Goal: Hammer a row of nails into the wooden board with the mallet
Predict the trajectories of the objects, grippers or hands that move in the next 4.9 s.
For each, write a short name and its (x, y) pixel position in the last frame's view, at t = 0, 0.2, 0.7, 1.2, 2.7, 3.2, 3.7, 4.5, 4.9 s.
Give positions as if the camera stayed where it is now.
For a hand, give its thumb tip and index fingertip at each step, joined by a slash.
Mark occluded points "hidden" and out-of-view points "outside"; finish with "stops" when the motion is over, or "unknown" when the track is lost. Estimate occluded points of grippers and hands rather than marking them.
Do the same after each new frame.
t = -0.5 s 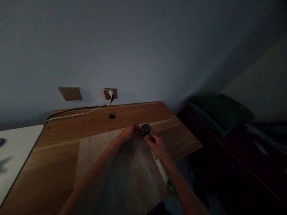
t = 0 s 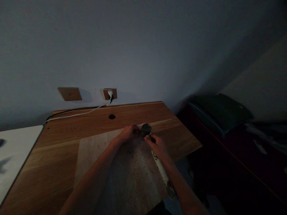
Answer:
mallet with dark head and pale handle: (155, 156) (154, 157) (155, 156) (155, 156) (155, 168) stops
left hand: (137, 135)/(140, 133) (137, 135)/(139, 133) (137, 135)/(139, 133) (137, 135)/(139, 133) (136, 132)/(139, 129) (125, 147)/(128, 144) (125, 139)/(128, 136) (130, 136)/(131, 136) (127, 135)/(129, 134)
right hand: (146, 136)/(147, 142) (145, 137)/(147, 143) (145, 137)/(147, 142) (145, 137)/(146, 142) (148, 146)/(148, 150) stops

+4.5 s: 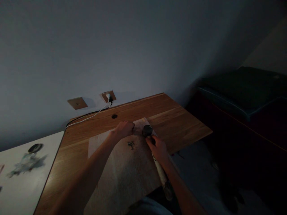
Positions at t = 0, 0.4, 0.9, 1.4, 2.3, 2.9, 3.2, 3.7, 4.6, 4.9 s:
mallet with dark head and pale handle: (155, 159) (155, 159) (155, 159) (155, 159) (155, 159) (155, 159) (155, 158) (157, 157) (146, 148) (151, 154)
left hand: (130, 131)/(132, 131) (128, 130)/(130, 130) (129, 133)/(130, 132) (131, 133)/(131, 132) (131, 131)/(130, 132) (131, 129)/(135, 128) (132, 130)/(135, 129) (132, 131)/(135, 130) (133, 135)/(135, 124) (128, 142)/(130, 140)
right hand: (147, 138)/(148, 143) (147, 138)/(148, 143) (147, 138)/(148, 142) (147, 138)/(148, 143) (147, 137)/(149, 144) (147, 138)/(149, 144) (147, 138)/(149, 143) (147, 139)/(150, 143) (135, 131)/(139, 135) (140, 135)/(144, 140)

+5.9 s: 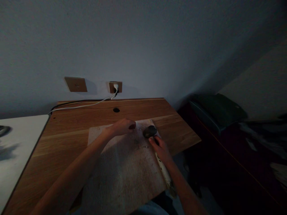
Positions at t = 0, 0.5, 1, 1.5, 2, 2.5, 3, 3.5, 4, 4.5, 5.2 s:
mallet with dark head and pale handle: (157, 157) (158, 157) (158, 157) (150, 151) (151, 153) (155, 160) (155, 160) (155, 160) (155, 160) (155, 160) (145, 153)
left hand: (130, 130)/(133, 131) (132, 130)/(136, 130) (133, 130)/(134, 129) (132, 130)/(134, 130) (131, 130)/(134, 129) (133, 140)/(136, 140) (125, 132)/(126, 131) (125, 130)/(128, 130) (125, 129)/(128, 130) (125, 131)/(128, 130) (126, 132)/(128, 131)
right hand: (150, 138)/(151, 144) (149, 138)/(151, 144) (149, 138)/(151, 144) (141, 131)/(143, 138) (141, 134)/(143, 140) (146, 140)/(148, 146) (146, 141)/(148, 147) (146, 141)/(148, 147) (146, 141)/(148, 147) (146, 141)/(148, 147) (134, 134)/(136, 139)

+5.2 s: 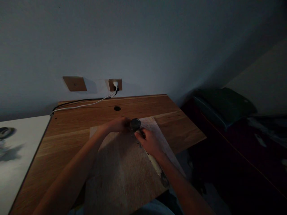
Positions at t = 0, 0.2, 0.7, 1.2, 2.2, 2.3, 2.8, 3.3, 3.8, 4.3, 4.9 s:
mallet with dark head and pale handle: (148, 152) (147, 152) (152, 154) (157, 160) (157, 160) (157, 160) (157, 160) (158, 162) (144, 154) (150, 155) (170, 154)
left hand: (127, 131)/(130, 129) (126, 132)/(130, 128) (129, 135)/(126, 131) (130, 136)/(126, 131) (121, 130)/(124, 131) (122, 130)/(124, 131) (123, 129)/(126, 130) (121, 131)/(126, 127) (121, 132)/(126, 123) (121, 132)/(126, 124) (137, 135)/(138, 129)
right hand: (136, 133)/(138, 138) (136, 132)/(137, 137) (140, 134)/(144, 141) (147, 140)/(150, 148) (147, 140)/(149, 146) (147, 140)/(149, 146) (146, 141)/(148, 146) (147, 141)/(150, 147) (132, 134)/(134, 139) (136, 135)/(140, 141) (161, 135)/(163, 142)

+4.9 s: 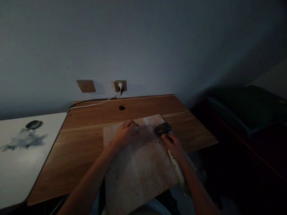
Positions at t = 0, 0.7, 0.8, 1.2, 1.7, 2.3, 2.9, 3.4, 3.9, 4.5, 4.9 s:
mallet with dark head and pale handle: (170, 155) (171, 155) (171, 155) (172, 156) (172, 156) (172, 155) (154, 153) (148, 153) (147, 153) (170, 155) (171, 158)
left hand: (139, 133)/(140, 128) (133, 130)/(136, 130) (128, 130)/(130, 130) (127, 130)/(130, 132) (128, 130)/(129, 133) (127, 130)/(131, 128) (128, 131)/(130, 130) (126, 132)/(129, 131) (126, 132)/(129, 131) (134, 134)/(136, 131) (152, 141)/(154, 144)
right hand: (162, 135)/(165, 142) (163, 135)/(164, 142) (163, 135)/(164, 142) (163, 135)/(164, 142) (163, 135)/(165, 142) (163, 135)/(165, 143) (141, 132)/(144, 138) (135, 133)/(137, 139) (134, 134)/(137, 140) (159, 134)/(162, 142) (161, 135)/(162, 141)

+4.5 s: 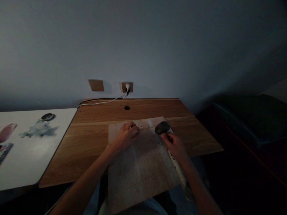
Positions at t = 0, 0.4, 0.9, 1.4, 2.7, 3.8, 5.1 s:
mallet with dark head and pale handle: (171, 156) (172, 159) (171, 158) (171, 158) (142, 152) (173, 161) (174, 162)
left hand: (137, 132)/(140, 130) (154, 141)/(156, 144) (126, 129)/(129, 127) (126, 131)/(129, 129) (125, 131)/(128, 130) (143, 142)/(145, 143) (122, 131)/(123, 130)
right hand: (161, 134)/(164, 142) (163, 135)/(164, 142) (162, 136)/(164, 143) (162, 137)/(164, 143) (132, 133)/(134, 137) (163, 138)/(165, 145) (166, 140)/(167, 147)

